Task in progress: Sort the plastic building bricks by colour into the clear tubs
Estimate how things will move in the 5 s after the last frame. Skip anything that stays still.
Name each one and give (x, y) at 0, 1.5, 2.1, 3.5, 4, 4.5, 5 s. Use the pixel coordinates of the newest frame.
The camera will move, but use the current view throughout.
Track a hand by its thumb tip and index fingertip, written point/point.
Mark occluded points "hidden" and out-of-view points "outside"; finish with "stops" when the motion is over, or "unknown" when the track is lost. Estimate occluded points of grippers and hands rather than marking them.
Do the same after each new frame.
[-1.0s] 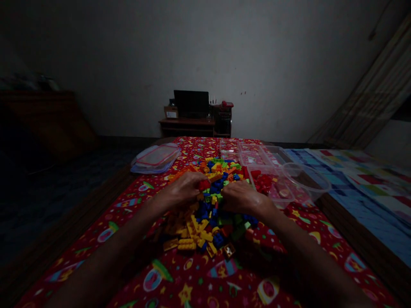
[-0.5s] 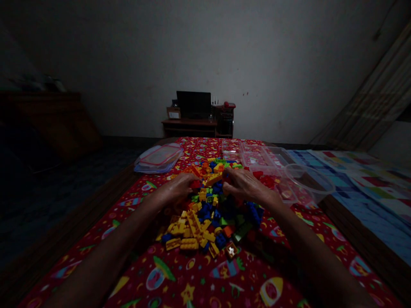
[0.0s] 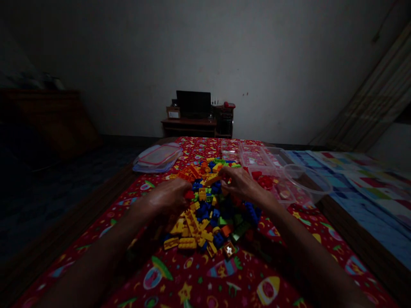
red brick: (189, 195) (256, 162) hidden hidden hidden hidden hidden
long yellow brick: (213, 180) (213, 180) (213, 180) (252, 152) (243, 161) stops
left hand: (188, 203)/(191, 199) (195, 168)/(198, 164) (193, 177)/(200, 170) (195, 176)/(199, 175) (194, 176)/(198, 174) (194, 177)/(199, 174) (191, 174)/(195, 171)
right hand: (223, 182)/(218, 178) (261, 161)/(259, 157) (235, 180)/(230, 177) (257, 155)/(258, 160) (238, 151)/(238, 153) (238, 159)/(230, 161) (227, 157)/(222, 157)

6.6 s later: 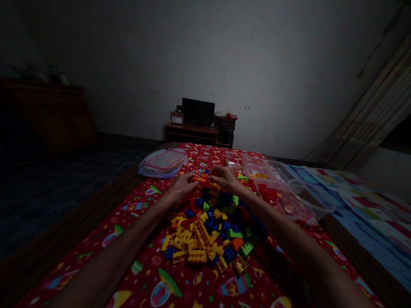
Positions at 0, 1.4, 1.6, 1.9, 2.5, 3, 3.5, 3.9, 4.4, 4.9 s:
orange brick: (202, 180) hidden (239, 170) (239, 170) (239, 170) (239, 170) hidden hidden hidden hidden
long orange brick: hidden hidden hidden hidden (238, 178) (235, 184) (247, 160) (237, 164) stops
right hand: (208, 178)/(207, 176) (242, 172)/(239, 175) (241, 187)/(240, 189) (242, 191)/(239, 186) (238, 186)/(237, 187) (237, 189)/(230, 185) (244, 167)/(245, 168) (239, 158)/(242, 159) unknown

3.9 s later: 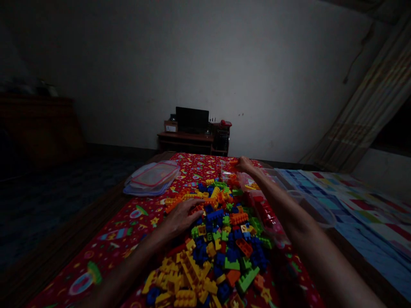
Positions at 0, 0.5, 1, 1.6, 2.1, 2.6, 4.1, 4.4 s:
wide orange brick: (211, 202) (211, 202) (211, 202) (212, 212) (211, 210) (207, 208) hidden hidden
small yellow brick: hidden hidden hidden hidden (241, 181) (260, 184) hidden hidden
left hand: (202, 210)/(206, 202) (201, 210)/(206, 203) (202, 204)/(205, 202) (213, 202)/(215, 196) (213, 202)/(209, 195) (209, 200)/(206, 194) (199, 202)/(205, 195) (208, 207)/(211, 200)

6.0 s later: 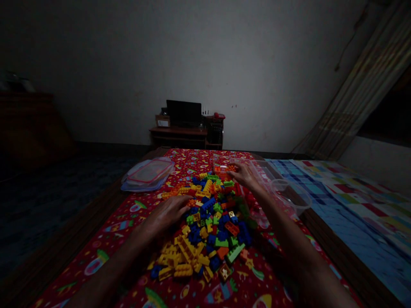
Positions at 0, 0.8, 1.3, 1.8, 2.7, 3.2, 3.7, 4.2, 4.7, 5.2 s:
long orange brick: hidden (194, 199) (195, 198) (196, 197) (201, 197) (204, 204) (213, 188) (224, 171) hidden hidden
long orange brick: hidden hidden hidden (220, 196) (218, 195) (210, 189) (213, 184) (223, 169) hidden hidden
left hand: (189, 207)/(193, 200) (194, 203)/(197, 188) (195, 204)/(198, 191) (199, 199)/(199, 196) (197, 202)/(199, 196) (202, 205)/(203, 200) (196, 196)/(195, 191) (190, 195)/(196, 195) (177, 195)/(182, 189) (186, 192)/(186, 193)
right hand: (228, 172)/(227, 165) (221, 193)/(216, 189) (227, 206)/(224, 209) (221, 193)/(221, 195) (222, 205)/(217, 195) (216, 195)/(212, 188) (217, 190)/(214, 185) (223, 162)/(225, 163) (211, 197)/(209, 202) (215, 196)/(214, 189)

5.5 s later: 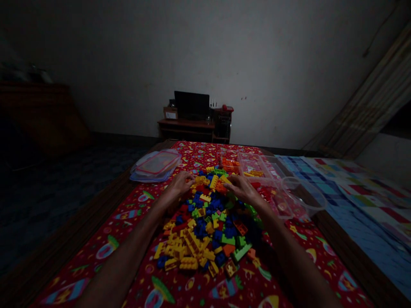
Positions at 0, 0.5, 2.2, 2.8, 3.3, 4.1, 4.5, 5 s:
bunch of yellow bricks: (224, 181) (233, 175) (245, 171) (254, 170) stops
left hand: (196, 181)/(193, 184) (219, 184)/(221, 185) (218, 179)/(219, 171) (183, 178)/(184, 171) (177, 193)/(181, 185) (207, 182)/(208, 181) (186, 183)/(185, 176) (205, 173)/(203, 166)
right hand: (224, 184)/(226, 186) (226, 177)/(226, 178) (241, 172)/(240, 165) (253, 155)/(255, 149) (230, 183)/(224, 183) (229, 198)/(224, 200) (231, 195)/(227, 195) (231, 189)/(224, 184)

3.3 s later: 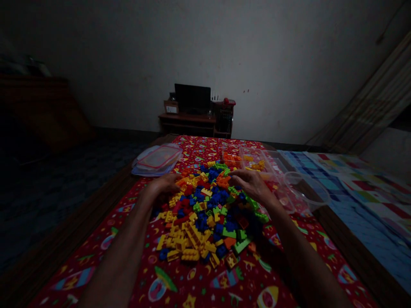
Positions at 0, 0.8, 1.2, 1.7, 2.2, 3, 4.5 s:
bunch of orange bricks: (223, 181) (222, 185) (222, 186) (225, 179) (225, 177) (242, 164) (233, 158)
long yellow brick: hidden hidden hidden hidden hidden (218, 182) (233, 177)
left hand: (179, 187)/(182, 180) (209, 176)/(210, 175) (187, 177)/(186, 170) (206, 167)/(205, 160) (225, 178)/(223, 168) (213, 186)/(217, 181) (203, 168)/(204, 162)
right hand: (232, 178)/(225, 177) (230, 193)/(225, 194) (232, 189)/(228, 190) (233, 184)/(225, 179) (226, 178)/(221, 178) (239, 167)/(239, 166) (236, 182)/(235, 186)

